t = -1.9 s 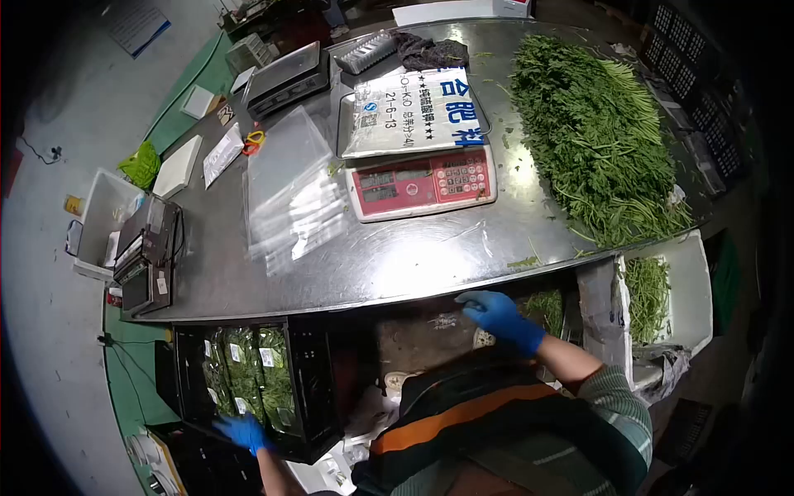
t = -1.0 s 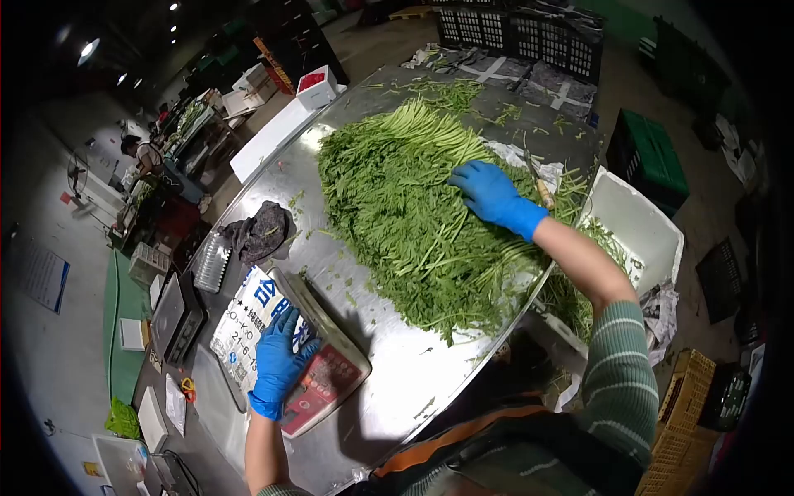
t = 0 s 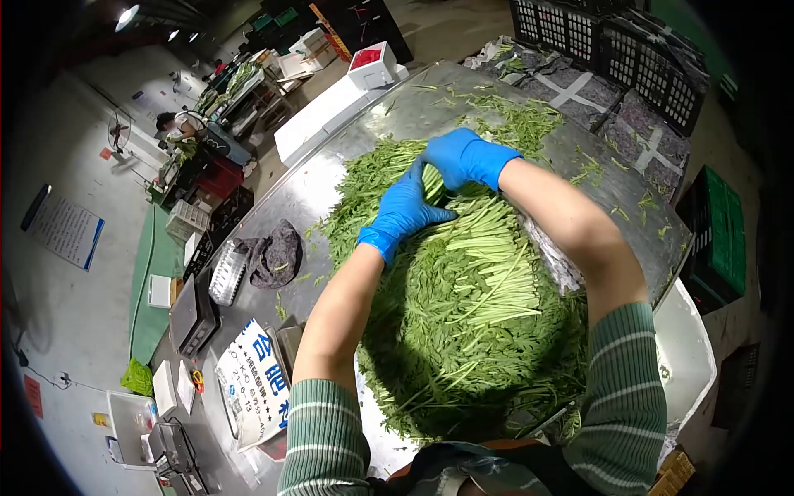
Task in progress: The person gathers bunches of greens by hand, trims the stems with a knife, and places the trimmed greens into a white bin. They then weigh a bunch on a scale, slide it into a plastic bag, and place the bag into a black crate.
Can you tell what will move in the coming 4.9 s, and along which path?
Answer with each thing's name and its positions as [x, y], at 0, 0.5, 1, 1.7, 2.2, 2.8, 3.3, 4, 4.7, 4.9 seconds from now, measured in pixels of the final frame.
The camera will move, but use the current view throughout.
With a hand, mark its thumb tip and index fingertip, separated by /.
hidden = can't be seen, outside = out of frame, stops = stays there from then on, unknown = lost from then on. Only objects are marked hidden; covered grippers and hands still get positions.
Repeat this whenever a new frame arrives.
curved knife with wooden handle: [595, 289] [595, 289] [595, 289] [595, 289] hidden hidden hidden [589, 278] [656, 406] [648, 422]
bunch of leafy greens: [403, 176] [384, 178] [388, 182] [265, 233] [249, 302] [599, 387] [545, 492] [547, 422] [601, 439] [606, 447]
left hand: [451, 219]/[419, 159] [402, 187]/[398, 175] [424, 189]/[406, 167] [218, 212]/[216, 197] [195, 283]/[189, 256] [271, 375]/[238, 299] outside/[583, 450] [568, 433]/[572, 400] [630, 419]/[641, 422] [632, 429]/[642, 439]
right hand: [456, 181]/[432, 167] [438, 174]/[438, 157] [423, 172]/[408, 145] [414, 187]/[418, 168] [338, 206]/[342, 149] [638, 272]/[635, 231] [579, 467]/[611, 437] [584, 301]/[587, 298] [648, 429]/[660, 422] [646, 431]/[658, 423]

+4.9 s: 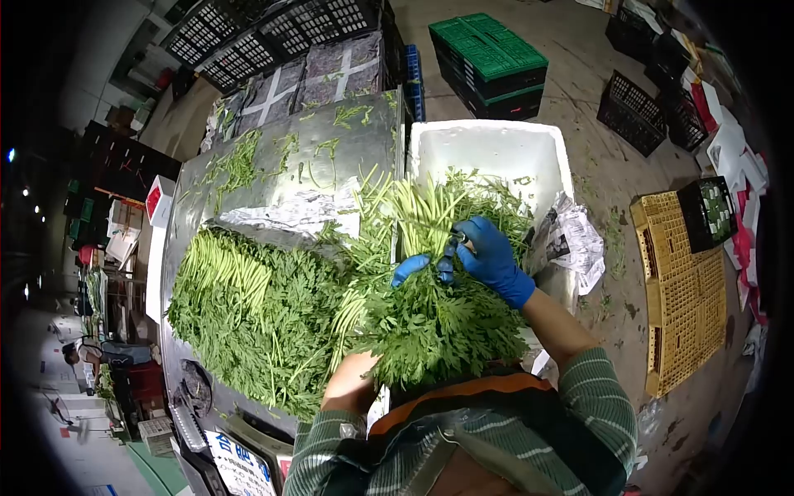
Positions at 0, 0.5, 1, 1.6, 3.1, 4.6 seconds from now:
curved knife with wooden handle: [457, 236] [471, 233] [465, 242] [348, 231] hidden [328, 232]
bunch of leafy greens: [434, 291] [436, 289] [401, 260] [261, 432] [242, 493] [242, 493]
left hand: [422, 258]/[451, 253] [451, 269]/[443, 260] [427, 254]/[426, 246] [263, 402]/[243, 369] [256, 391]/[241, 368] [197, 285]/[189, 276]
right hand: [461, 242]/[459, 226] [486, 254]/[491, 243] [480, 266]/[487, 250] [349, 226]/[350, 211] [228, 277]/[221, 272] [198, 289]/[199, 277]

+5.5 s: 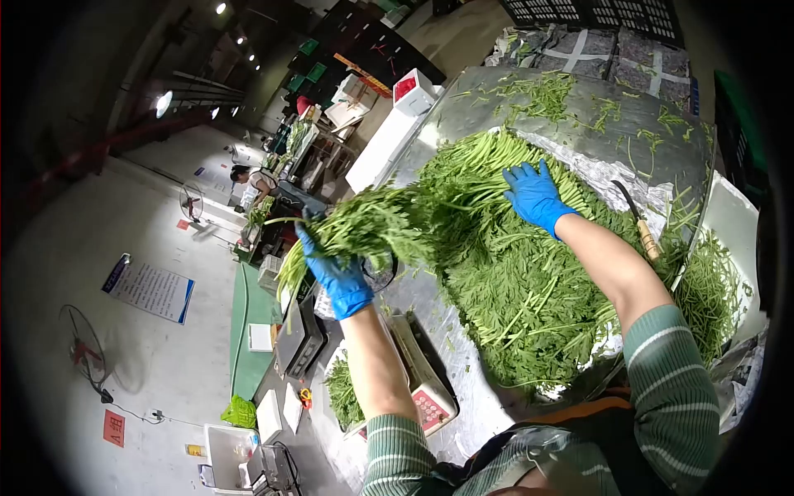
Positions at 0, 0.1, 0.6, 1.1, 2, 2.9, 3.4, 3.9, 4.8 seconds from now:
curved knife with wooden handle: [638, 221] [638, 221] [638, 221] [638, 221] [638, 221] [638, 221] [638, 221] [638, 221] [654, 204]
bunch of leafy greens: [366, 229] [340, 257] [382, 285] [478, 315] [572, 333] [574, 312] [581, 332] [574, 353] [579, 321]
left hand: [301, 229]/[315, 208] [278, 250]/[292, 224] [306, 274]/[314, 254] [457, 267]/[475, 253] [541, 309]/[561, 282] [557, 331]/[552, 286] [565, 370]/[554, 325] [574, 344]/[584, 317] [593, 296]/[599, 297]
right hand: [508, 193]/[507, 170] [507, 192]/[507, 170] [450, 304]/[449, 276] [483, 256]/[469, 249] [582, 227]/[555, 229] [578, 308]/[576, 311] [570, 327]/[562, 319] [566, 383]/[558, 352] [654, 223]/[653, 223]

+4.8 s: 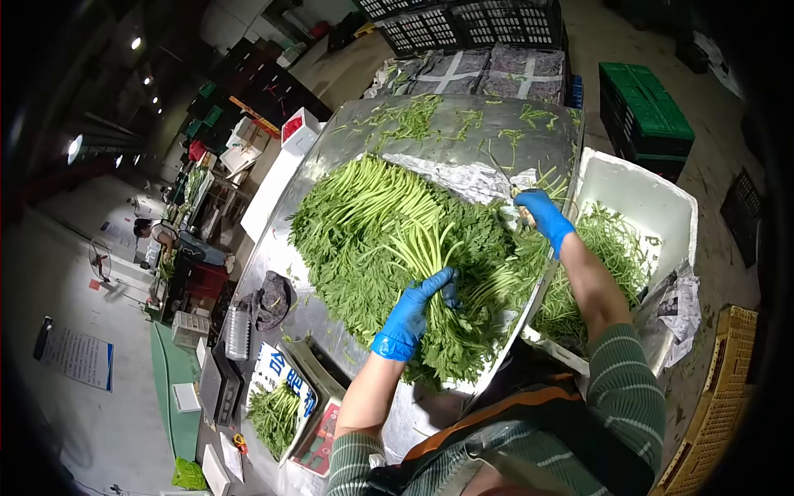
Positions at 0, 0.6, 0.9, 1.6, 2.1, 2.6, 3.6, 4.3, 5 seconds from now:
white woven sack sheet with blue print: [280, 399] [280, 399] [280, 399] [280, 399] [280, 399] [280, 399] [280, 399] [281, 396] [314, 393]
curved knife with wooden handle: [512, 188] [553, 243] [599, 270] [549, 224] [534, 234] [520, 243] [520, 243] [520, 243] hidden
bunch of leafy greens: [274, 415] [274, 415] [274, 415] [274, 415] [274, 415] [274, 415] [274, 415] [276, 429] [297, 391]
bunch of leafy greens: [440, 298] [541, 300] [541, 303] [499, 237] [518, 270] [599, 238] [262, 430] [259, 448] hidden
left hand: [447, 273]/[455, 273] [554, 266]/[558, 274] [581, 285]/[576, 292] [519, 214]/[513, 211] [508, 196]/[507, 184] [465, 249]/[468, 246] [271, 423]/[242, 401] [251, 437]/[230, 414] [272, 389]/[268, 388]
right hand: [515, 204]/[514, 205] [564, 265]/[569, 250] [601, 292]/[601, 281] [551, 262]/[555, 259] [504, 263]/[495, 237] [593, 220]/[585, 207] [338, 468]/[326, 458] [296, 446]/[282, 441] [273, 408]/[255, 392]

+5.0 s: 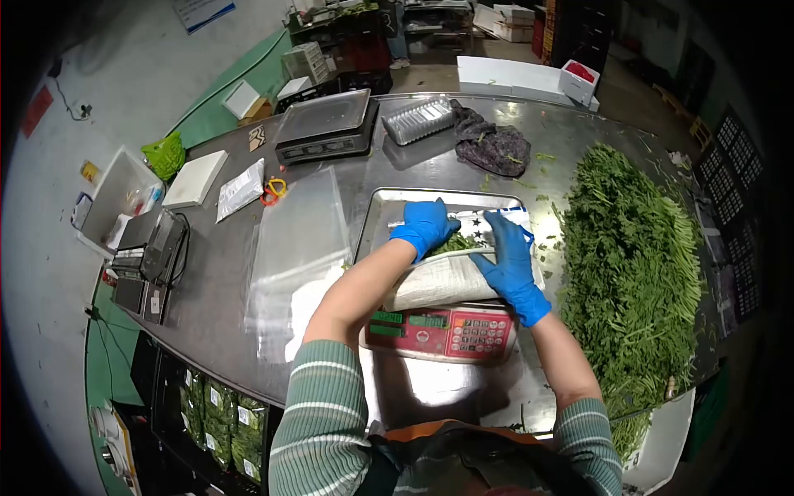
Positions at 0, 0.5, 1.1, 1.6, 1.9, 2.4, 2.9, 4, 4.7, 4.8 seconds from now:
white woven sack sheet with blue print: [453, 263] [443, 259] [211, 318] [229, 329] [244, 332] [252, 348] [249, 351] [288, 320] [259, 330] [249, 331]
bunch of leafy greens: [453, 246] hidden hidden hidden hidden hidden hidden [290, 334] [272, 323] [266, 328]
clear plastic bag: hidden [275, 285] [285, 247] [268, 247] [276, 246] [274, 252] [249, 284] [263, 340] [227, 356] [227, 357]
left hand: [459, 221]/[443, 210] [437, 297]/[437, 276] [196, 348]/[176, 322] [207, 358]/[193, 331] [225, 353]/[212, 329] [237, 362]/[222, 341] [248, 366]/[237, 341] [228, 345]/[226, 320] [202, 343]/[209, 316] [204, 340]/[210, 314]
right hand: [474, 254]/[484, 217] [469, 260]/[464, 250] [298, 267]/[299, 265] [275, 277]/[277, 273] [279, 285]/[286, 280] [279, 288]/[286, 283] [245, 311]/[251, 306] [285, 317]/[286, 313] [266, 325]/[252, 308] [247, 337]/[220, 326]

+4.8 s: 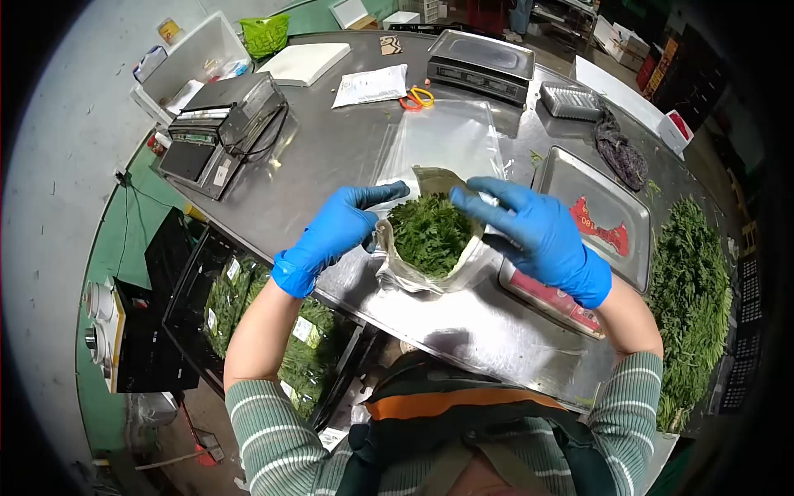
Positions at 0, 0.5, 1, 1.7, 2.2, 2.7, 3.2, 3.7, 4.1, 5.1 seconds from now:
white woven sack sheet with blue print: [432, 229] [672, 98] [580, 190] [580, 190] [580, 190] [580, 190] [580, 190] [598, 186] [625, 227] [732, 289]
bunch of leafy greens: [429, 233] [446, 226] [416, 246] [414, 264] [403, 276] [389, 283] [278, 322] hidden hidden hidden
clear plastic bag: [428, 254] [459, 234] [418, 261] [417, 274] [403, 285] [383, 287] [280, 322] [286, 297] hidden hidden
left hand: [386, 222]/[405, 191] [409, 217]/[447, 181] [443, 322]/[449, 281] [411, 354]/[424, 326] [377, 323]/[392, 322] [365, 310]/[341, 292] [274, 351]/[281, 344] [337, 282]/[349, 271] [499, 294]/[505, 283] [729, 325]/[734, 313]
right hand: [491, 234]/[466, 209] [676, 171]/[680, 155] [472, 322]/[467, 314] [535, 341]/[535, 334] [463, 317]/[455, 309] [432, 276]/[434, 279] [381, 281]/[372, 283] [544, 216]/[558, 198] [626, 302]/[638, 283] [715, 329]/[719, 310]

